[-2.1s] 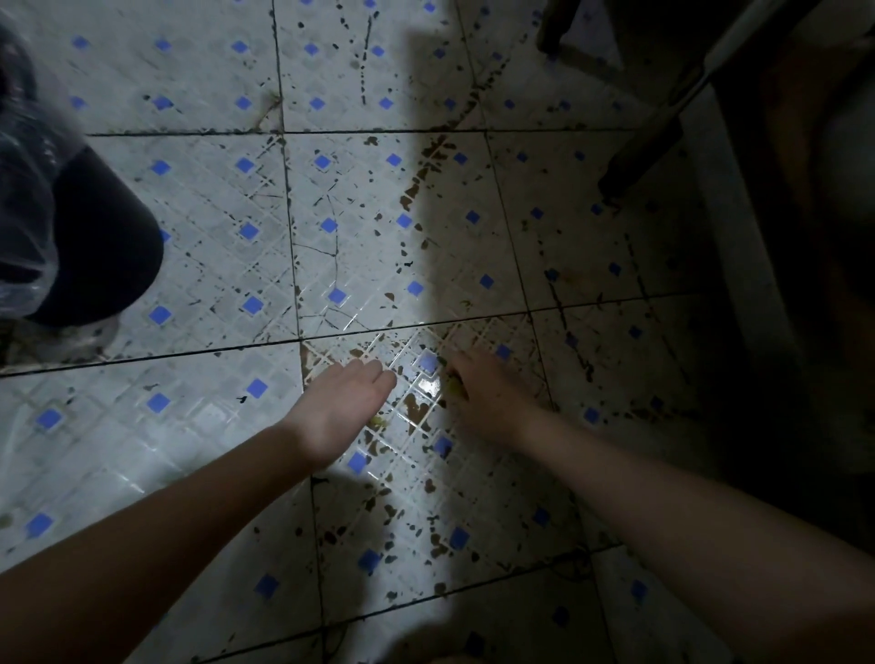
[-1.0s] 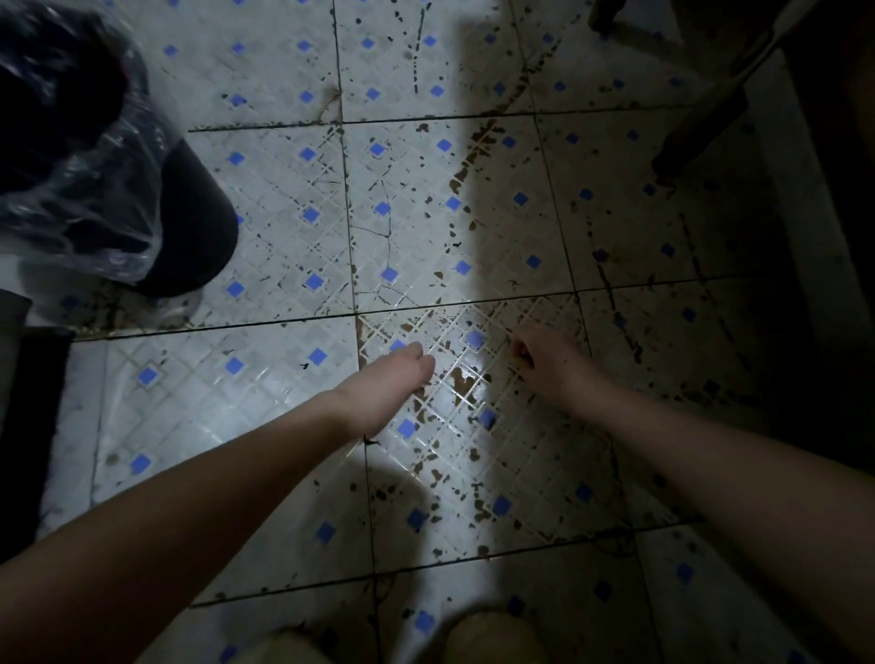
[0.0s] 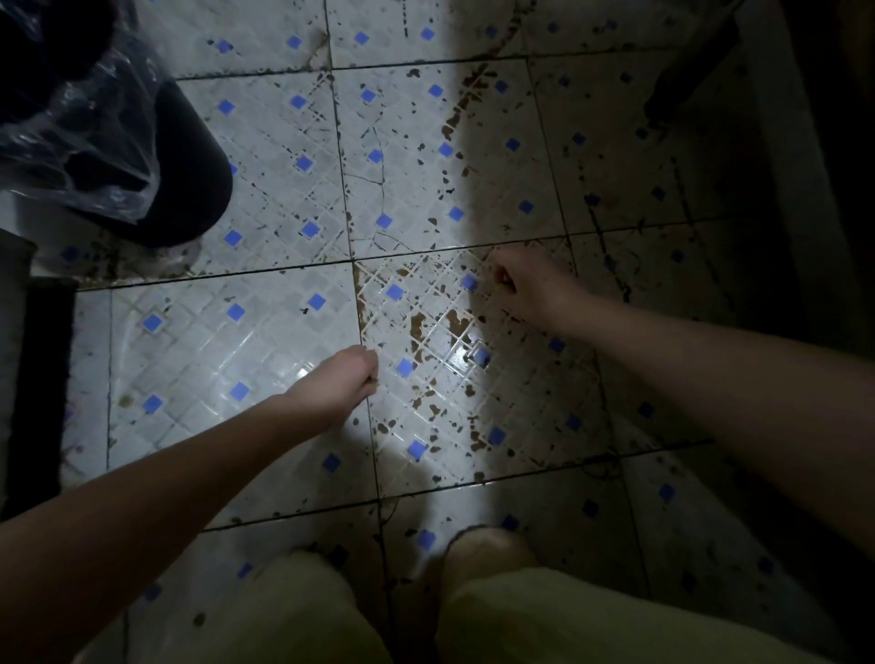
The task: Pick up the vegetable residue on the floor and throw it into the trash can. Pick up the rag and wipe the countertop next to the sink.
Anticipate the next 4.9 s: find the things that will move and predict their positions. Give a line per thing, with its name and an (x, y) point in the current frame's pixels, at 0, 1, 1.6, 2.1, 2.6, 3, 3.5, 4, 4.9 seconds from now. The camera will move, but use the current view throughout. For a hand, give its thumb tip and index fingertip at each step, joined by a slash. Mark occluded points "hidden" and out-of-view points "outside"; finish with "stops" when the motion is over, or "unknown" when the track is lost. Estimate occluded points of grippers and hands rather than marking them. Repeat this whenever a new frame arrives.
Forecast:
yellow-green vegetable scraps: (500, 277) (409, 184) (191, 50) (16, 14) hidden hidden hidden hidden hidden
small pale vegetable scraps: (370, 382) (261, 256) (42, 110) outside hidden hidden hidden hidden hidden
left hand: (379, 380)/(376, 379) (257, 253)/(254, 252) (42, 105)/(29, 108) outside outside outside outside unknown
right hand: (510, 288)/(503, 290) (431, 186)/(411, 185) (211, 50)/(190, 55) (36, 22)/(11, 19) (53, 20)/outside (168, 27)/outside outside unknown

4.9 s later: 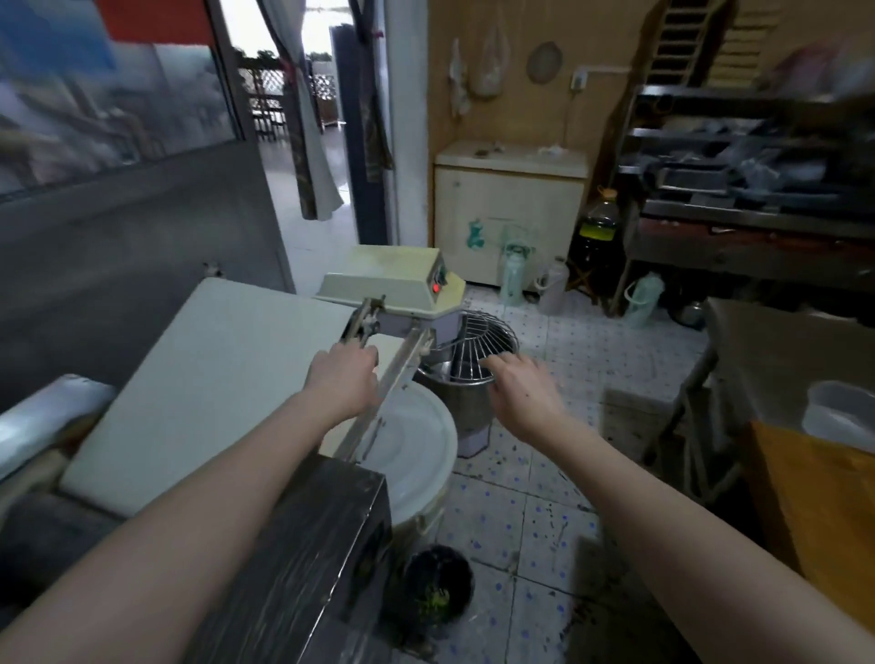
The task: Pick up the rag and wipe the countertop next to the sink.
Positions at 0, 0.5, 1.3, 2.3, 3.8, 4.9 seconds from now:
left hand: (371, 365)/(371, 355) (136, 414)/(136, 408) unknown
right hand: (498, 377)/(484, 361) (293, 347)/(271, 333) unknown

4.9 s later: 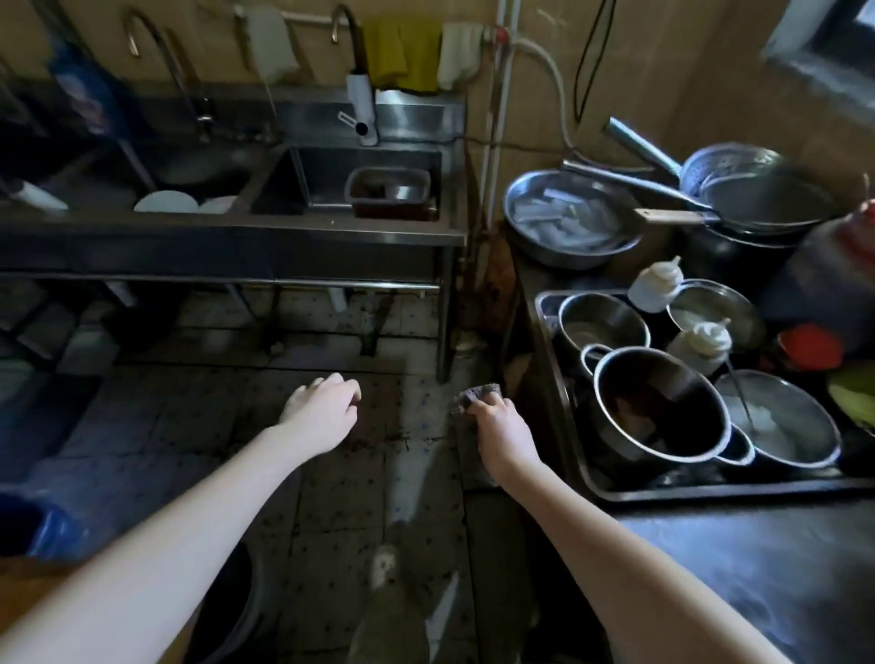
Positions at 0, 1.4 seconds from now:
gray rag: (477, 398) (400, 217)
left hand: (354, 400)/(357, 394) (317, 181)/(321, 185)
right hand: (484, 424)/(469, 403) (405, 206)/(397, 203)

